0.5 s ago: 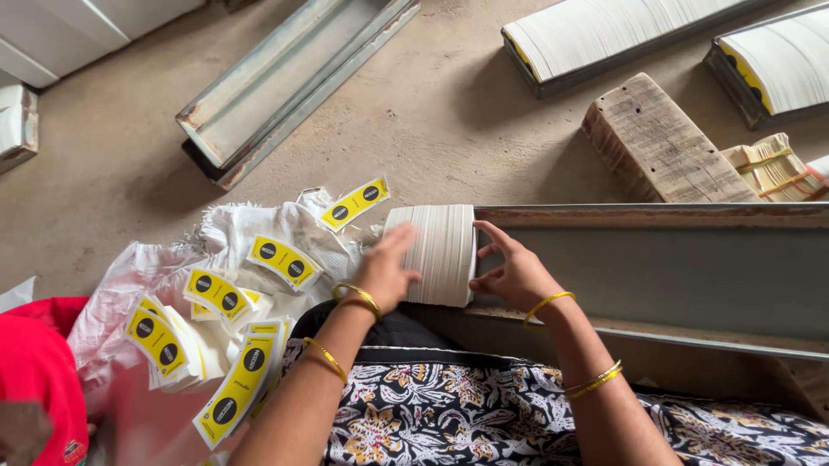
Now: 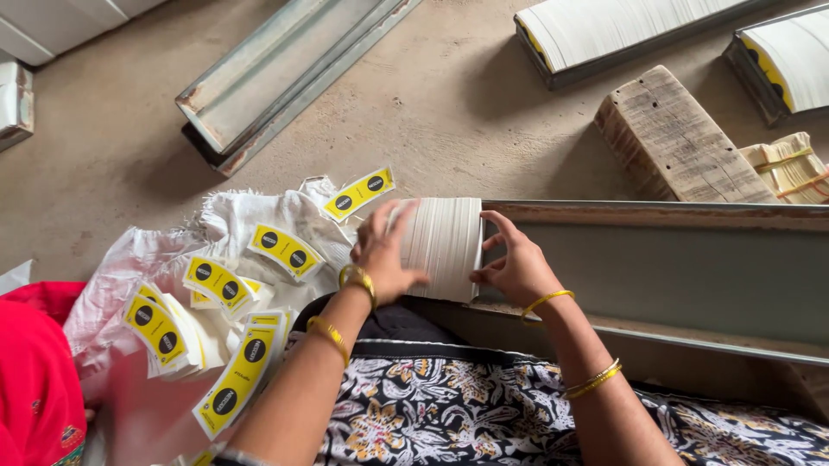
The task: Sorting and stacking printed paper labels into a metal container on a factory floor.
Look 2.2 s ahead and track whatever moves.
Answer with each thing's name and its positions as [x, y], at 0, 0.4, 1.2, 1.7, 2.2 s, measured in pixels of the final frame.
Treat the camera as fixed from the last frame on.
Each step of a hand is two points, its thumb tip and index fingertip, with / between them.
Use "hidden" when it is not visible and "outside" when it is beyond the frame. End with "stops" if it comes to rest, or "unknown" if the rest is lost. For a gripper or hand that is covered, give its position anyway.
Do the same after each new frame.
small bundle of yellow printed labels: [284, 250] [284, 250] [284, 250] [287, 257] [358, 240]
left hand: [425, 284]/[418, 200] [435, 299]/[494, 273] [298, 225]/[303, 208] [270, 266]/[284, 239] [321, 233]/[339, 217]
right hand: [472, 279]/[482, 214] [487, 275]/[480, 216] [494, 266]/[483, 214] [492, 262]/[483, 213] [518, 249]/[516, 214]

